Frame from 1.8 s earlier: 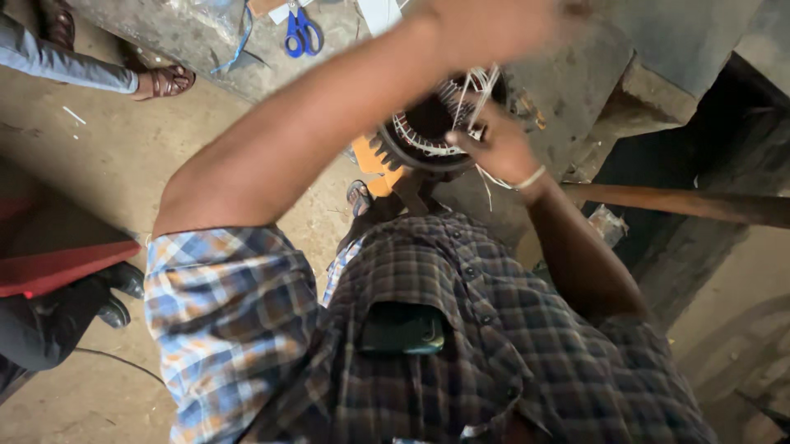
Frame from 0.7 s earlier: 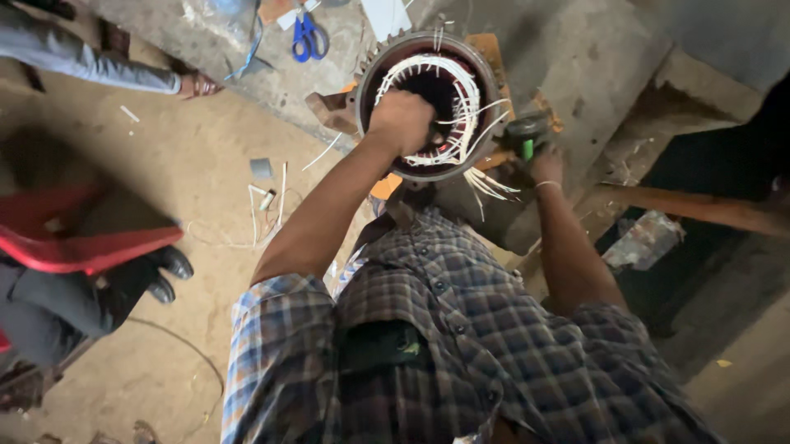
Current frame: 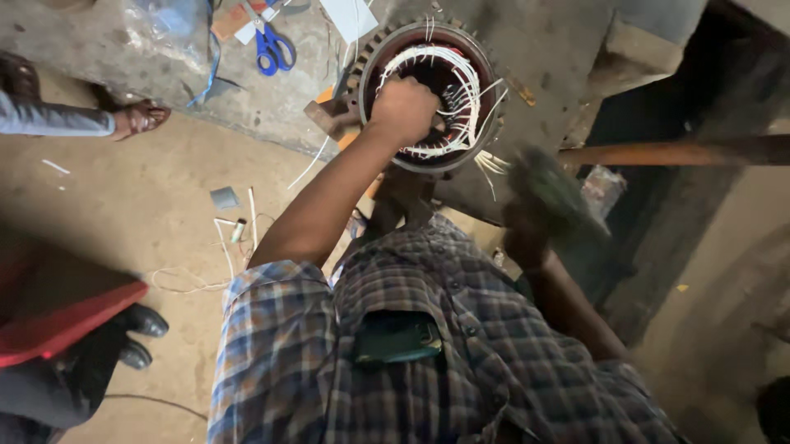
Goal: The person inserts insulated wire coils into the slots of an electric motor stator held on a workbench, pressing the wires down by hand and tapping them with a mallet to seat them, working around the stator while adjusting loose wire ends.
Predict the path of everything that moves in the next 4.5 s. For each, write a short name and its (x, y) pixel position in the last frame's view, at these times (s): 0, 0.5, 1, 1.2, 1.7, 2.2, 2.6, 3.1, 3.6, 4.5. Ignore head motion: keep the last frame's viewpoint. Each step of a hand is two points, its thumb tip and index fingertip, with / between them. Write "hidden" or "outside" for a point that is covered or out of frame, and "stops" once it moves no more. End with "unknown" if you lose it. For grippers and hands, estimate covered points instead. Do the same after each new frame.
mallet with green handle: (549, 203) (480, 143) (591, 109) (503, 95) outside (437, 92) (460, 87) (535, 87) (529, 84) (529, 84)
white lacing string: (475, 101) (483, 95) (493, 112) (478, 160) (497, 108) (478, 155) (483, 156) (495, 91) (504, 109) (519, 138)
left hand: (440, 126)/(421, 116) (442, 113)/(427, 105) (480, 147)/(478, 156) (483, 180)/(493, 189) (491, 177)/(494, 182) (495, 179)/(500, 180) (494, 181)/(499, 175) (460, 134)/(454, 134) (594, 76)/(655, 37) (445, 142)/(446, 133)
right hand: (498, 211)/(494, 208) (475, 180)/(487, 178) (550, 152)/(553, 135) (523, 120)/(531, 101) (492, 45)/(503, 24) (450, 110)/(474, 100) (467, 124)/(477, 107) (525, 107)/(543, 96) (485, 100)/(474, 93) (479, 122)/(475, 129)

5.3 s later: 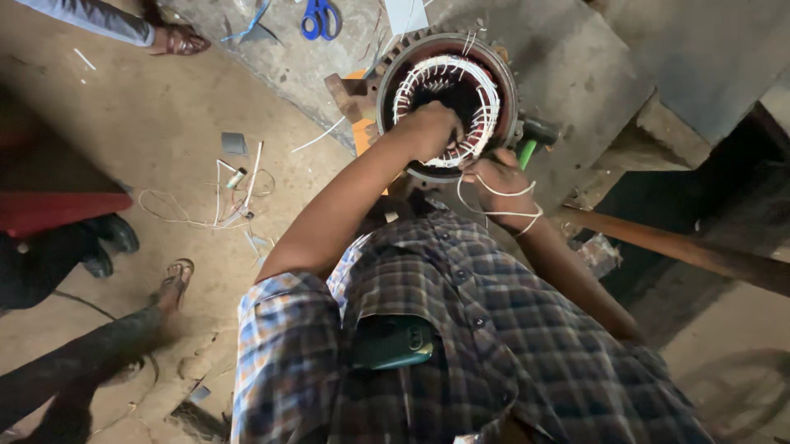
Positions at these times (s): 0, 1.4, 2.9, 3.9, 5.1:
mallet with green handle: (536, 136) (536, 136) (536, 136) (550, 124) (547, 163)
white lacing string: (500, 195) (505, 201) (506, 100) (491, 121) (488, 118)
left hand: (444, 143)/(455, 139) (481, 97)/(484, 86) unknown
right hand: (466, 181)/(467, 173) (478, 193)/(470, 177) (470, 117)/(475, 102) (536, 128)/(553, 130) (526, 206)/(535, 206)

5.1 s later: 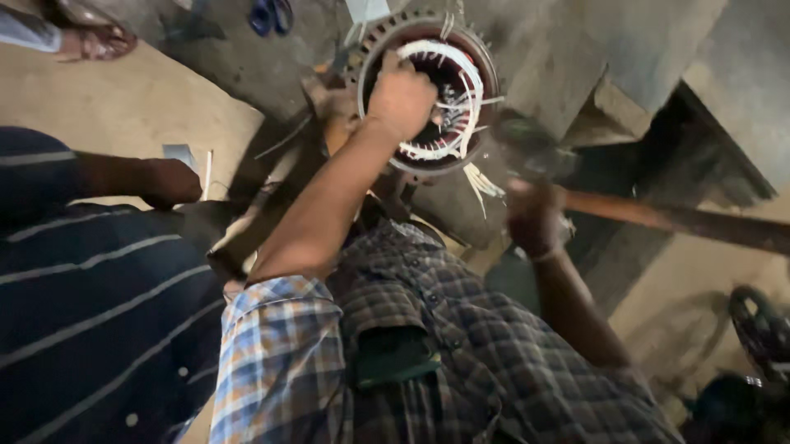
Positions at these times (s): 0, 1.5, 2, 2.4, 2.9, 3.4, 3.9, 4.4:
mallet with green handle: (531, 148) (448, 105) (495, 109) (491, 128) (541, 108) (516, 110) stops
electric motor stator: (428, 97) (428, 97) (428, 97) (428, 97) (428, 97) (420, 97) (419, 124) (421, 101)
white lacing string: (469, 106) hidden (492, 181) (487, 178) (466, 124) (430, 113) (423, 120) (420, 113)
left hand: (435, 110)/(420, 99) (493, 201)/(498, 198) (496, 207)/(500, 201) (488, 201)/(491, 197) (399, 172)/(408, 156) (367, 113)/(368, 103) (369, 114)/(367, 110) (415, 55)/(420, 48)
right hand: (511, 192)/(519, 191) (455, 126)/(480, 125) (493, 138)/(500, 116) (487, 165)/(509, 163) (530, 122)/(548, 113) (528, 78)/(529, 71) (490, 76)/(468, 64) (513, 138)/(509, 126)

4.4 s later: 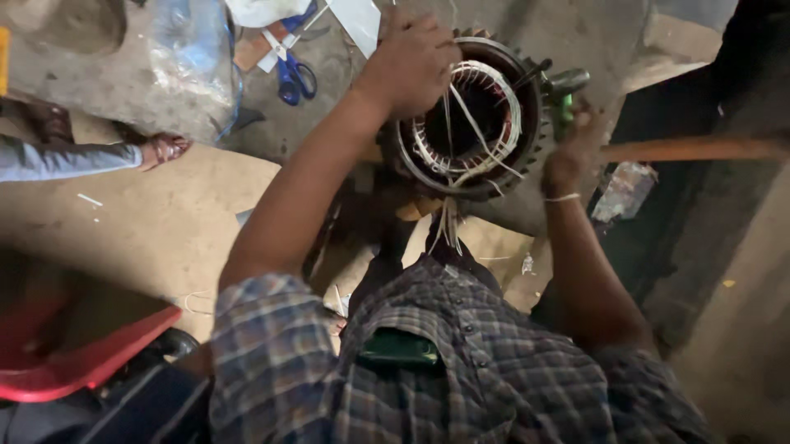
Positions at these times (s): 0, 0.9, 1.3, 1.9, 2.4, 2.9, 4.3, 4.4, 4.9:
white lacing string: (469, 130) (533, 203) (534, 199) (536, 197) (544, 200) (516, 232) (511, 147) (502, 139) (508, 149)
left hand: (450, 74)/(453, 66) (459, 207)/(423, 187) (435, 213)/(426, 195) (445, 160)/(450, 148) (464, 204)/(474, 193) (457, 199)/(467, 183) (451, 167)/(441, 115) stops
right hand: (573, 116)/(564, 104) (462, 156)/(459, 155) (458, 160)/(454, 157) (473, 175)/(461, 160) (473, 171)/(465, 157) (459, 182)/(454, 175) (468, 151)/(473, 137) (467, 153)/(473, 138) (448, 141)/(456, 136)

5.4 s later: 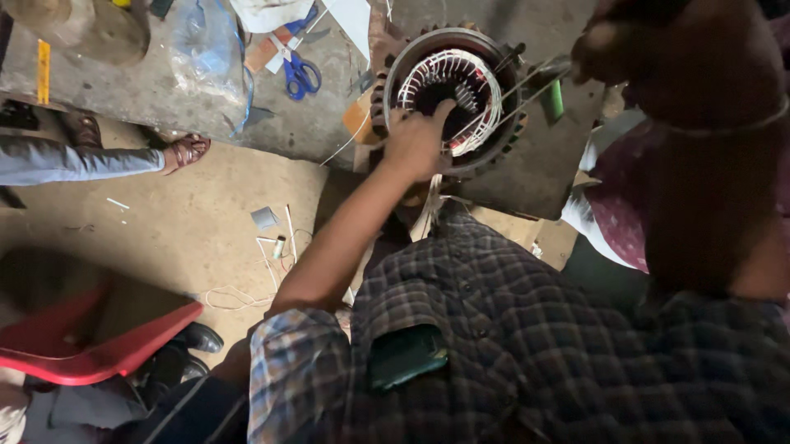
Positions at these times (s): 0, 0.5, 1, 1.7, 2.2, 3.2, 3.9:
mallet with green handle: (553, 81) (553, 81) (552, 74) (510, 195) (554, 210) (546, 141) (501, 99)
white lacing string: (506, 101) (486, 141) (474, 135) (488, 128) (490, 128) (487, 122) (491, 182)
left hand: (446, 155)/(450, 105) (438, 149)/(422, 122) (440, 139)/(430, 118) (450, 110)/(438, 107) (450, 105)/(443, 103) (464, 138)/(451, 127) (490, 215)/(491, 220)
right hand: (604, 53)/(606, 41) (555, 139)/(546, 134) (535, 83)/(564, 59) (484, 184)/(488, 170) (511, 196)/(509, 177) (540, 166)/(555, 157) (539, 145)/(541, 129)

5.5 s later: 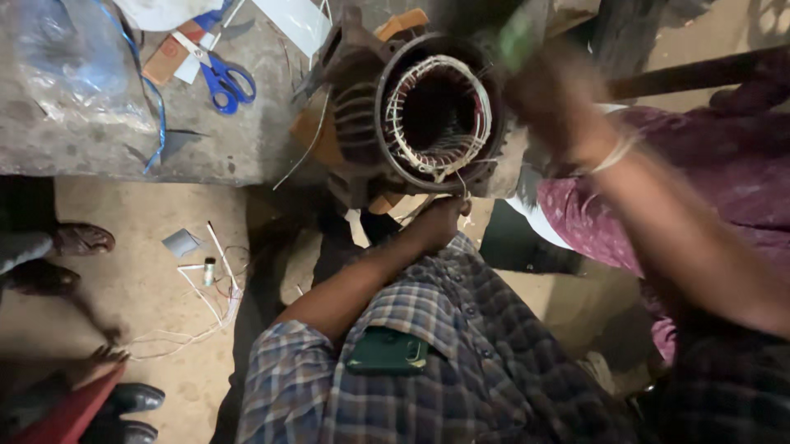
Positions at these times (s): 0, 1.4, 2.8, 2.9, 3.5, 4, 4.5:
mallet with green handle: (512, 31) (504, 141) (490, 107) (534, 186) (515, 78) (527, 92) (527, 92)
white lacing string: (464, 187) (454, 181) (456, 177) (451, 176) (433, 181) (445, 161) (492, 202)
left hand: (459, 215)/(465, 211) (445, 217)/(457, 210) (442, 219)/(458, 206) (441, 217)/(456, 205) (433, 218)/(433, 208) (458, 197)/(448, 186) (452, 140)/(465, 138)
right hand: (497, 114)/(505, 106) (523, 184)/(541, 173) (497, 154)/(497, 126) (503, 168)/(508, 133) (501, 93)/(514, 90) (466, 150)/(450, 136) (454, 162)/(452, 159)

